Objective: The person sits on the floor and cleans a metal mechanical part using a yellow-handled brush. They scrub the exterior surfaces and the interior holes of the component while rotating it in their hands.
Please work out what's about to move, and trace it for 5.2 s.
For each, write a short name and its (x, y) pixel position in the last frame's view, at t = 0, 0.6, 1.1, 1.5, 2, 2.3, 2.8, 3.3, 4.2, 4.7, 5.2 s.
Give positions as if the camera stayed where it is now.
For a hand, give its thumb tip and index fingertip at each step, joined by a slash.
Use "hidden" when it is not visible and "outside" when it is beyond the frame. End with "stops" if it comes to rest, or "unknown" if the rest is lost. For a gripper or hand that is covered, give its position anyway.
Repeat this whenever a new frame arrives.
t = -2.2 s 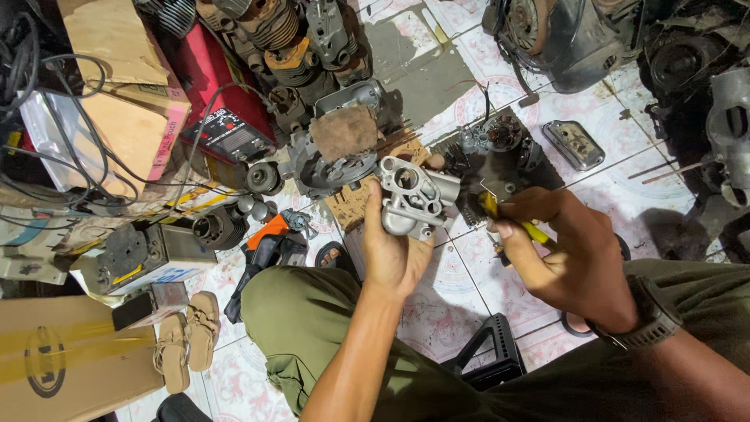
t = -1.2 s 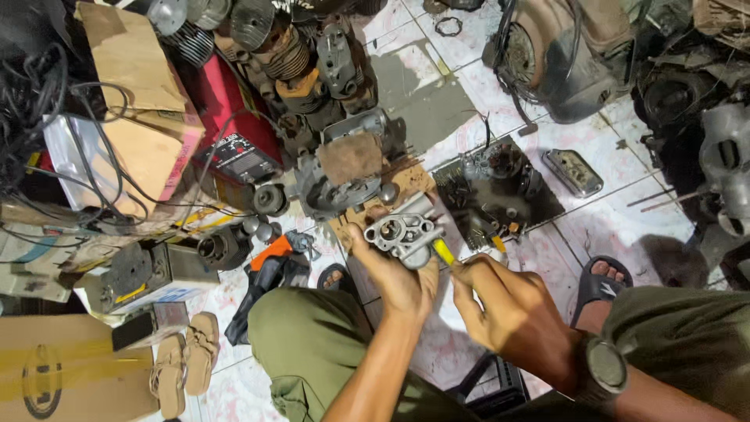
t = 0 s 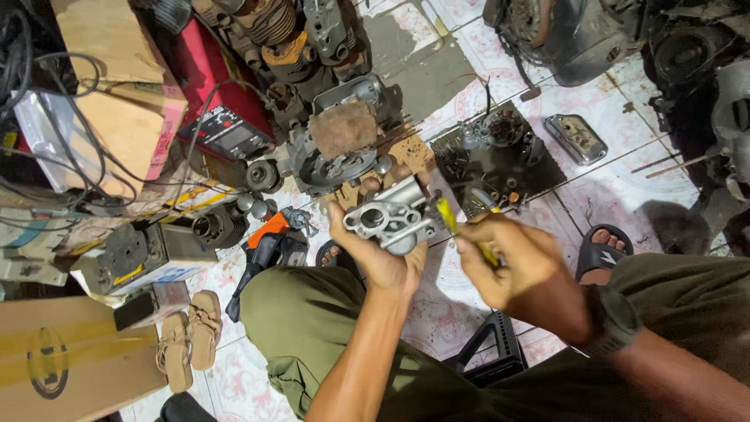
silver metal carburetor body: (390, 218) (391, 207) (394, 206) (402, 197) (403, 203) (406, 207) (420, 208) (411, 214) (421, 223) (448, 231) (427, 224)
yellow-handled brush: (478, 244) (480, 257) (461, 260) (467, 245) (518, 230) (518, 210) (510, 223) (562, 199) (527, 228) (526, 213) (543, 205)
left hand: (330, 207)/(372, 190) (329, 201)/(376, 176) (335, 209)/(378, 185) (345, 201)/(407, 179) (350, 193)/(398, 169) (352, 199)/(391, 182) (370, 202)/(393, 191) (365, 209)/(394, 194) (374, 215)/(402, 202) (405, 226)/(427, 208) (380, 221)/(415, 202)
right hand: (468, 250)/(473, 241) (464, 264)/(477, 268) (458, 259)/(461, 270) (458, 251)/(459, 247) (497, 228)/(507, 211) (496, 234)/(493, 217) (485, 234)/(474, 233) (516, 217)/(503, 223) (487, 236)/(484, 231) (501, 210)/(507, 212) (518, 214)/(528, 199)

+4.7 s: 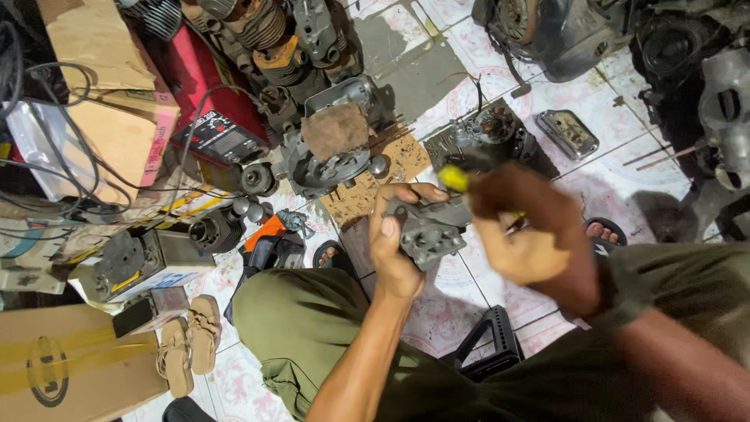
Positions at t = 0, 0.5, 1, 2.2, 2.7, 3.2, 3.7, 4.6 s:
silver metal carburetor body: (430, 229) (410, 222) (415, 221) (406, 220) (412, 220) (404, 215) (404, 220) (396, 208)
yellow-handled brush: (504, 209) (519, 200) (503, 199) (516, 216) (512, 205) (528, 215) (518, 207) (525, 217)
left hand: (386, 226)/(410, 207) (363, 221)/(397, 202) (362, 202)/(402, 200) (359, 206)/(390, 199) (367, 205)/(395, 199) (390, 210)/(396, 185) (358, 202)/(404, 174) (384, 204)/(389, 171)
right hand: (480, 206)/(485, 208) (495, 210)/(503, 194) (479, 215)/(476, 199) (473, 231)/(474, 216) (487, 217)/(482, 204) (514, 245)/(469, 215) (523, 230)/(512, 206) (505, 230)/(482, 217)

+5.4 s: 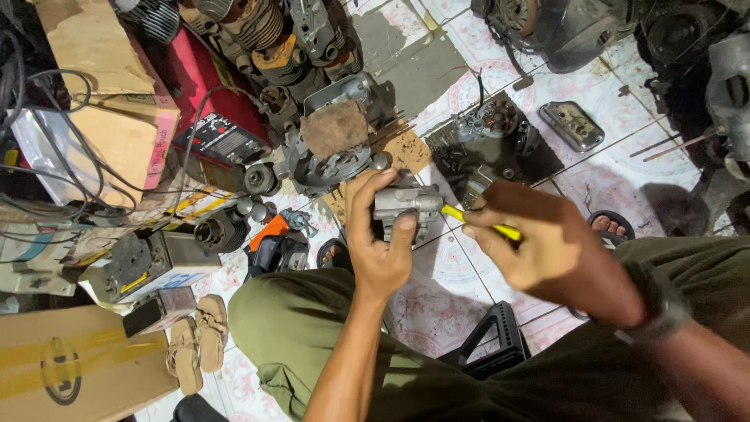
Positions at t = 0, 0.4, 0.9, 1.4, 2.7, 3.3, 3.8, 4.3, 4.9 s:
silver metal carburetor body: (407, 211) (358, 202) (391, 217) (403, 221) (406, 232) (411, 226) (403, 215) (399, 224) (394, 222)
yellow-handled brush: (506, 231) (531, 207) (507, 230) (525, 277) (550, 246) (495, 291) (536, 276) (547, 285) (536, 266)
left hand: (407, 219)/(394, 176) (317, 197)/(343, 167) (343, 198)/(390, 167) (368, 201)/(406, 174) (369, 198)/(432, 189) (384, 195)/(437, 184) (359, 188)/(409, 174) (355, 194)/(413, 178) (357, 201)/(407, 182)
right hand: (473, 232)/(472, 229) (507, 222)/(513, 206) (541, 227)/(500, 204) (471, 264)/(477, 240) (516, 244)/(525, 228) (475, 284)/(433, 240) (488, 272)/(486, 265) (514, 271)/(519, 255) (509, 264)/(508, 243)

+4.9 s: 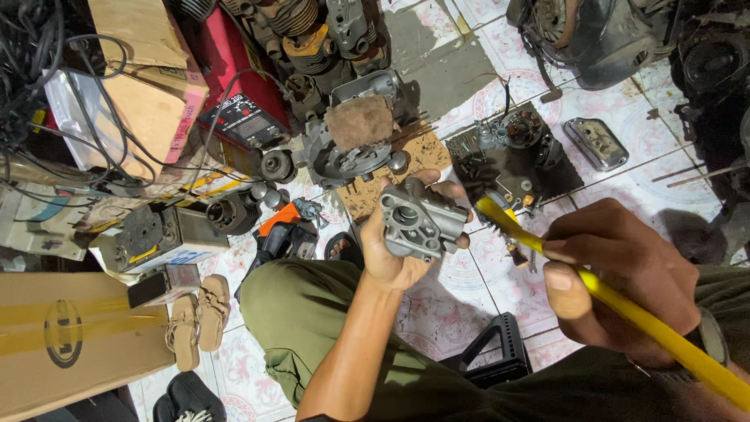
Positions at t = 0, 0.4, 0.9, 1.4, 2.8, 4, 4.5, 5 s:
silver metal carburetor body: (423, 220) (423, 221) (432, 212) (443, 225) (445, 235) (439, 228) (438, 230) (415, 233)
yellow-handled brush: (582, 275) (580, 265) (597, 224) (613, 210) (591, 197) (592, 205) (571, 220) (610, 185)
left hand: (388, 195)/(440, 182) (393, 207)/(445, 185) (398, 200)/(448, 201) (388, 208)/(465, 218) (398, 213)/(464, 196) (401, 208)/(461, 206) (402, 208)/(460, 199) (376, 210)/(435, 210)
right hand: (554, 271)/(554, 250) (557, 265)/(555, 242) (572, 222)/(566, 204) (584, 206)/(571, 185) (558, 201)/(553, 179) (553, 217)/(550, 216) (517, 230)/(526, 218) (606, 189)/(624, 172)

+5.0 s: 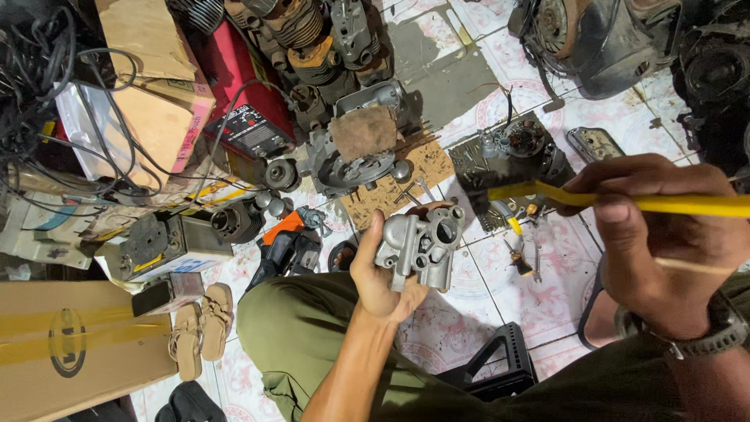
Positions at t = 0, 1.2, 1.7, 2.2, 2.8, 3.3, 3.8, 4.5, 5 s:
silver metal carburetor body: (421, 246) (426, 241) (437, 246) (421, 237) (421, 238) (422, 236) (423, 238) (414, 228) (410, 227)
yellow-handled brush: (615, 202) (609, 216) (582, 228) (600, 218) (607, 188) (606, 200) (601, 210) (552, 219) (534, 190)
left hand: (382, 222)/(440, 223) (385, 226)/(439, 225) (403, 230)/(457, 212) (382, 222)/(431, 232) (380, 236)/(427, 203) (378, 226)/(427, 205) (379, 229)/(431, 206) (374, 223)/(415, 180) (370, 221)/(412, 177)
right hand: (612, 206)/(629, 189) (565, 229)/(581, 213) (539, 244)/(545, 230) (591, 228)/(609, 215) (600, 192)/(607, 186) (582, 210)/(602, 193) (566, 219)/(586, 203) (555, 272)/(525, 185) (574, 278)/(538, 188)

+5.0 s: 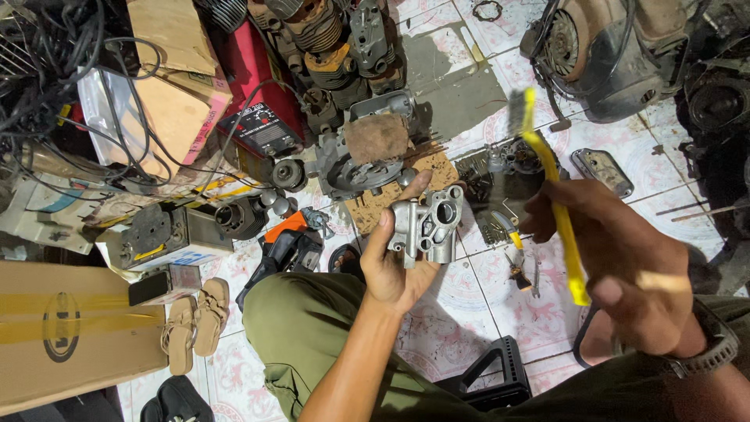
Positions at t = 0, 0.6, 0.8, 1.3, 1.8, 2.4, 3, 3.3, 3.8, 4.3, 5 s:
silver metal carburetor body: (427, 227) (427, 228) (430, 228) (435, 232) (457, 240) (451, 238) (455, 235) (461, 235) (463, 233) (457, 238) (455, 238)
yellow-handled brush: (555, 197) (554, 202) (547, 210) (551, 212) (552, 225) (600, 213) (595, 218) (575, 228) (576, 233) (548, 252) (553, 262)
left hand: (389, 219)/(430, 180) (392, 221)/(429, 183) (392, 222)/(431, 184) (404, 220)/(440, 189) (428, 228)/(465, 211) (431, 228)/(459, 207) (456, 238)/(459, 210) (468, 251)/(466, 210) (476, 261)/(457, 193) (464, 276)/(469, 214) (458, 233)/(466, 209)
right hand: (591, 282)/(558, 195) (558, 221)/(557, 192) (542, 229)/(542, 198) (535, 223)/(537, 206) (510, 240)/(512, 250) (533, 227)/(528, 237) (519, 229)/(520, 234) (515, 240)/(526, 228) (521, 240)/(525, 230) (503, 261)/(511, 258) (497, 256)/(503, 252)

